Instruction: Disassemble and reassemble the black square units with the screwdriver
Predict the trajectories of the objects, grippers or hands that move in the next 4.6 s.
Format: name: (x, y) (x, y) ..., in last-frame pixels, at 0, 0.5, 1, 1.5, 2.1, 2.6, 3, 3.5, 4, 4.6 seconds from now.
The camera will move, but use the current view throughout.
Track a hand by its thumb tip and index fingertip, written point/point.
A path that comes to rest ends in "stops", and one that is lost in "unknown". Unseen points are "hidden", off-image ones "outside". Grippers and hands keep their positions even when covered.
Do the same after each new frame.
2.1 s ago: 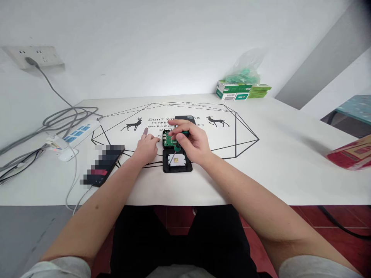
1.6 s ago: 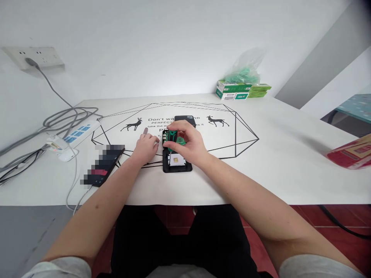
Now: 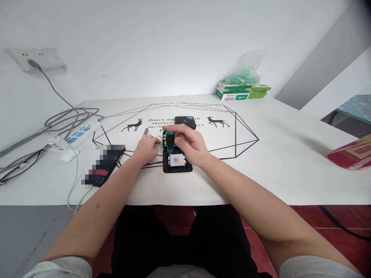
green and black screwdriver: (170, 145) (171, 144) (171, 146) (172, 144) (172, 147) (180, 128) (181, 128) (178, 130) (178, 135) (186, 138)
right hand: (175, 137)/(165, 132) (165, 142)/(168, 132) (174, 138)/(170, 132) (164, 145)/(172, 135) (167, 140)/(174, 133) (178, 126)/(186, 112) (179, 125)/(188, 112) (178, 127)/(184, 113) (179, 132)/(181, 118) (184, 138)/(184, 122)

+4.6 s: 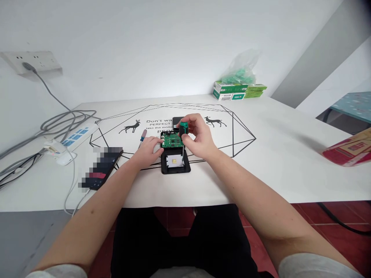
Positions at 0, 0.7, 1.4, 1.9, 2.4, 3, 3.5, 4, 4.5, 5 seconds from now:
right hand: (182, 138)/(181, 123) (173, 138)/(180, 126) (179, 129)/(185, 128) (187, 128)/(177, 127) (174, 133)/(187, 127) (182, 133)/(173, 128) (179, 132)/(184, 129) (174, 140)/(177, 132) (180, 130)/(183, 129) (176, 133)/(181, 129)

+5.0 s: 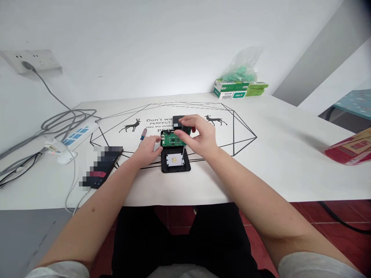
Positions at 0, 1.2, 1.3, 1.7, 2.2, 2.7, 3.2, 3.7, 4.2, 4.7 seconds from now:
green and black screwdriver: (185, 139) (195, 135) (190, 133) (203, 131) (203, 133) (203, 136) (202, 140) stops
black square cover with label: (175, 161) (177, 160) (176, 160) (176, 161) (162, 119) (159, 124) (177, 136) (179, 139) (177, 143) (178, 144)
black square case with green circuit board: (173, 139) (173, 139) (173, 139) (173, 139) (173, 140) (175, 142) (174, 149) (176, 148) stops
left hand: (161, 147)/(162, 140) (173, 162)/(174, 156) (175, 166)/(176, 159) (176, 168)/(172, 161) (162, 119)/(160, 123) (161, 125)/(153, 119) (179, 144)/(168, 123) (168, 144)/(164, 135) (172, 153)/(172, 137) (172, 153)/(171, 138)
right hand: (176, 132)/(181, 128) (171, 134)/(185, 129) (173, 134)/(179, 127) (196, 124)/(201, 121) (181, 136)/(182, 135) (175, 134)/(184, 140) (178, 153)/(172, 127) (181, 152)/(176, 129) (178, 158)/(173, 136) (184, 148)/(181, 136)

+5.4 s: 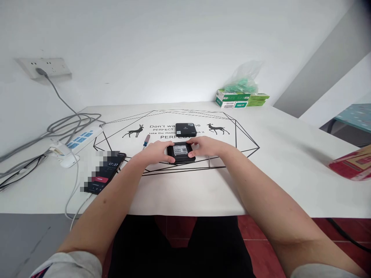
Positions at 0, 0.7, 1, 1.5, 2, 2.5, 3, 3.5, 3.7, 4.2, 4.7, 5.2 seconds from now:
green and black screwdriver: (208, 154) (208, 154) (208, 154) (208, 154) (220, 150) (197, 133) (178, 137) (179, 136) (182, 133) (187, 135) (188, 137) (185, 133)
left hand: (174, 160)/(174, 145) (175, 161)/(173, 147) (174, 161)/(174, 144) (178, 166)/(178, 145) (177, 165)/(175, 141) (157, 141)/(160, 135) (155, 145)/(159, 143) (156, 145)/(160, 143) (156, 144)/(159, 143) (162, 142)/(168, 142) (163, 142)/(172, 145) (156, 141)/(165, 138)
right hand: (188, 155)/(185, 144) (188, 155)/(184, 145) (187, 155)/(184, 145) (186, 156)/(186, 145) (208, 146)/(216, 143) (200, 122)/(206, 130) (185, 138)/(188, 135) (185, 136)/(188, 133) (190, 133)/(193, 131) (195, 132)/(196, 130) stops

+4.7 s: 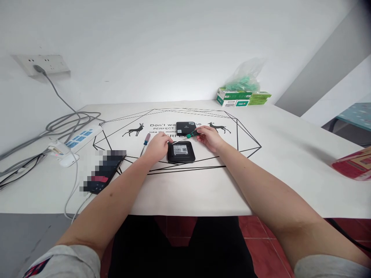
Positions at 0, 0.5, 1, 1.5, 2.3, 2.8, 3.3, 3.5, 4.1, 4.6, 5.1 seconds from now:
green and black screwdriver: (190, 136) (188, 132) (182, 136) (181, 135) (188, 141) (189, 139) (180, 138) (179, 139) (197, 131) (202, 132) (201, 133)
left hand: (164, 141)/(173, 144) (156, 140)/(166, 137) (159, 144)/(171, 142) (154, 140)/(164, 137) (170, 144)/(172, 144) (170, 153)/(176, 143) (150, 142)/(155, 133) (152, 143)/(157, 135) (166, 142)/(169, 141) (186, 161)/(184, 143) (186, 164)/(188, 145)
right hand: (195, 132)/(197, 130) (194, 130)/(197, 129) (187, 134)/(191, 132) (188, 133)/(191, 131) (192, 133)/(193, 132) (193, 130)/(194, 131) (186, 136)/(189, 133) (185, 137)/(187, 134) (204, 124)/(205, 125) (207, 124)/(209, 126) (205, 125)/(210, 126)

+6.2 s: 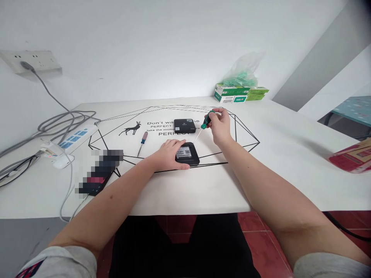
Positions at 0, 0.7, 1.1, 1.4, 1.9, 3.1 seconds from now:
green and black screwdriver: (204, 126) (193, 131) (197, 130) (195, 131) stops
left hand: (189, 169)/(187, 141) (178, 174)/(172, 139) (178, 174)/(173, 138) stops
right hand: (208, 111)/(213, 112) (198, 121)/(192, 116) (192, 122)/(200, 116) (196, 121)/(195, 115) (191, 123)/(195, 116) (196, 120)/(192, 115)

